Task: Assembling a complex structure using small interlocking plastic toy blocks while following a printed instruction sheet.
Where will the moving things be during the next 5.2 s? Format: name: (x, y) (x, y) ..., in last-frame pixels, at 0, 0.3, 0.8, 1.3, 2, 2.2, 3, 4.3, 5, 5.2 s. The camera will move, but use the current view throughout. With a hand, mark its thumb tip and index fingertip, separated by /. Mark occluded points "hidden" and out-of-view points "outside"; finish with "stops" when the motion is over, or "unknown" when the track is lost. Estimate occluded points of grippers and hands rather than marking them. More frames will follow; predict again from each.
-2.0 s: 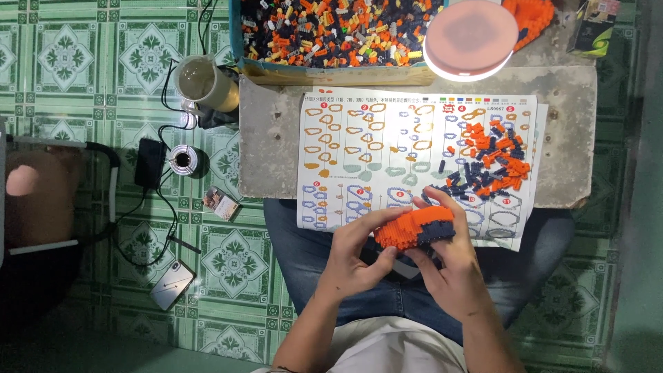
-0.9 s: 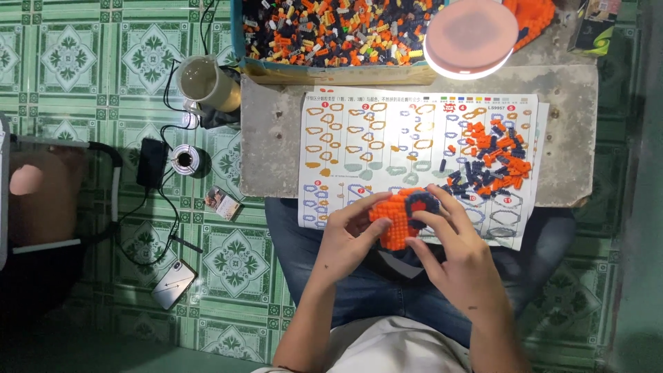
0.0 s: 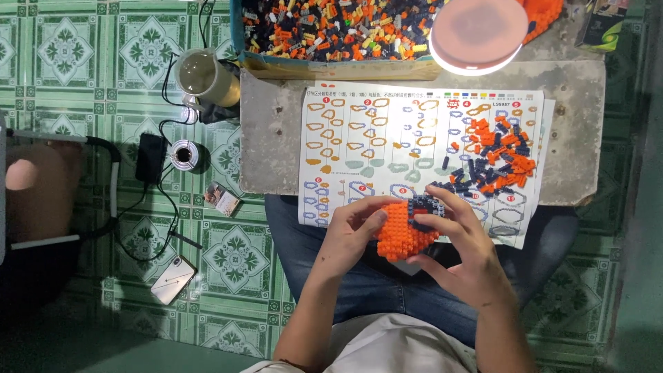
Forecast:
orange and navy block assembly: (408, 227) (408, 241) (405, 251) (404, 251) (402, 249) (401, 249) (400, 223) (395, 227) stops
left hand: (386, 215)/(399, 202) (385, 217)/(403, 210) (381, 218)/(405, 226) (377, 217)/(401, 223) (377, 211)/(403, 226) (378, 210)/(403, 227) (396, 230)/(389, 192) (414, 249)/(392, 202) (411, 246)/(390, 200) (409, 245)/(387, 198)
right hand: (407, 259)/(418, 218) (413, 260)/(416, 226) (405, 267)/(412, 236) (398, 268)/(422, 216) (409, 265)/(420, 241) (407, 266)/(418, 244) (426, 237)/(418, 207) (428, 250)/(417, 224) (424, 250)/(410, 216) (416, 261)/(408, 220)

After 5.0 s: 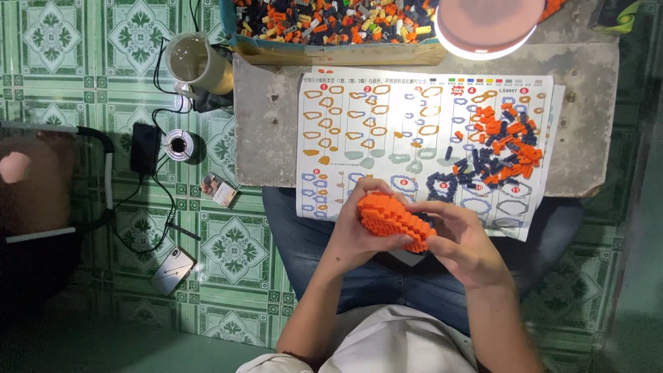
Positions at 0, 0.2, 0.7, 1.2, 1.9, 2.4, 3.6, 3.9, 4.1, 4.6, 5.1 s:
orange and navy block assembly: (396, 221) (393, 220) (388, 196) (384, 200) (371, 178) (365, 153) (354, 141) stops
flat orange block layer: hidden hidden hidden hidden (395, 208) (398, 192) (364, 152) (363, 149) stops
left hand: (412, 243)/(391, 196) (411, 243)/(388, 194) (398, 208)/(372, 181) (362, 193)/(366, 185) (351, 162)/(354, 160) (401, 201)/(390, 165) (346, 156)/(337, 132) (350, 151)/(338, 129) (351, 150)/(344, 126) (343, 142)/(349, 123) (347, 142)/(348, 121)
right hand: (426, 248)/(411, 211) (417, 259)/(410, 216) (400, 214)/(416, 202) (396, 217)/(411, 206) (411, 216)/(415, 199) (410, 200)/(413, 187) (382, 171)/(386, 142) (380, 169)/(384, 140) (384, 166)/(385, 140) (384, 171)/(384, 143) (385, 163)/(383, 143)

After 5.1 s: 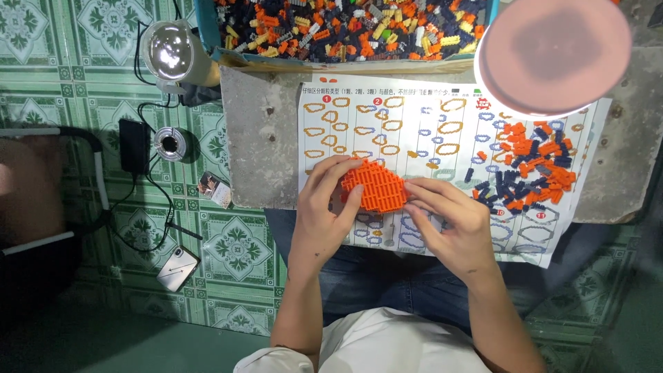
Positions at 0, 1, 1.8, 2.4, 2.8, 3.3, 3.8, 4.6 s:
orange and navy block assembly: (373, 186) (411, 229) (424, 255) (437, 273) (440, 274) (439, 262) (430, 245) (436, 251)
left hand: (361, 185)/(361, 159) (389, 240)/(378, 205) (400, 267)/(395, 244) (425, 287)/(419, 259) (426, 297)/(424, 263) (432, 283)/(413, 226) (428, 265)/(411, 216) (431, 272)/(417, 223)
right hand: (404, 207)/(403, 185) (439, 248)/(446, 213) (444, 270)/(455, 243) (432, 282)/(444, 264) (435, 285)/(449, 261) (447, 276)/(457, 242) (451, 259)/(447, 224) (456, 260)/(473, 205)

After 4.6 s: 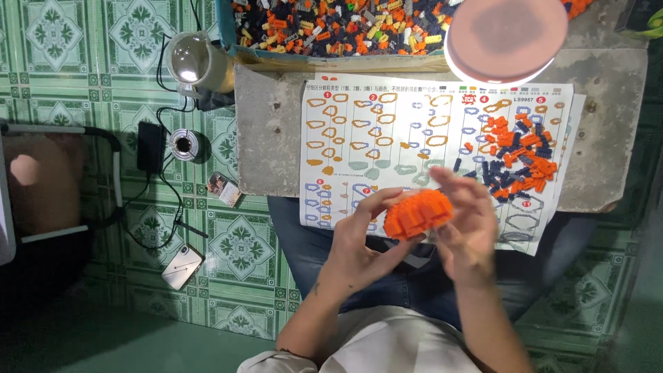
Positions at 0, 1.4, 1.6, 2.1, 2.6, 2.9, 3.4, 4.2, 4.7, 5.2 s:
orange and navy block assembly: (417, 213) (431, 250) (432, 247) (343, 168) (344, 169) (346, 168) (357, 174) (368, 185) (373, 189) (373, 190)
left hand: (416, 240)/(401, 189) (431, 280)/(432, 248) (426, 283)/(413, 223) (355, 198)/(345, 187) (338, 208)/(332, 185) (355, 209)/(350, 196) (390, 204)/(375, 187) (385, 211)/(372, 173) (393, 217)/(375, 176) (392, 218)/(376, 175)
right hand: (439, 228)/(456, 180) (447, 261)/(454, 227) (448, 265)/(463, 228) (433, 250)/(431, 237) (426, 261)/(422, 254) (431, 261)/(428, 256) (444, 231)/(453, 213) (443, 223)/(450, 208) (442, 223)/(448, 204) (446, 219)/(456, 200)

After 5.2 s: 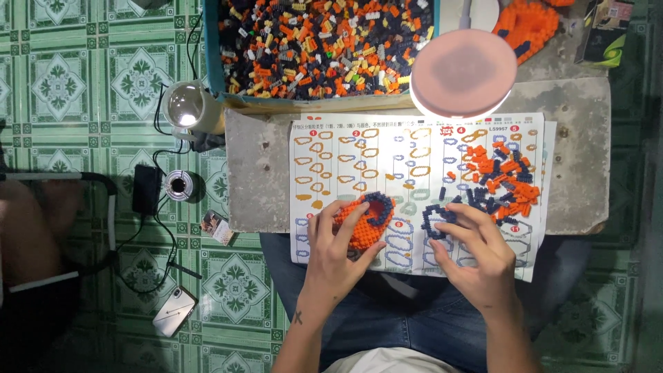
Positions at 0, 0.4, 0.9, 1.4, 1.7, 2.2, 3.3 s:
navy block ring: (438, 221) (431, 224) (403, 233) (405, 236) (405, 236) (403, 231) (401, 228)
left hand: (382, 246)/(364, 206) (385, 241)/(378, 215) (394, 241)/(393, 222) (397, 243)/(398, 221) (401, 244)/(399, 220) (399, 241)/(394, 214) (383, 237)/(383, 227)
right hand: (434, 245)/(440, 225) (430, 246)/(439, 228) (420, 244)/(421, 223) (419, 247)/(418, 230) (419, 244)/(418, 230) (414, 244)/(418, 219) (419, 237)/(417, 215)

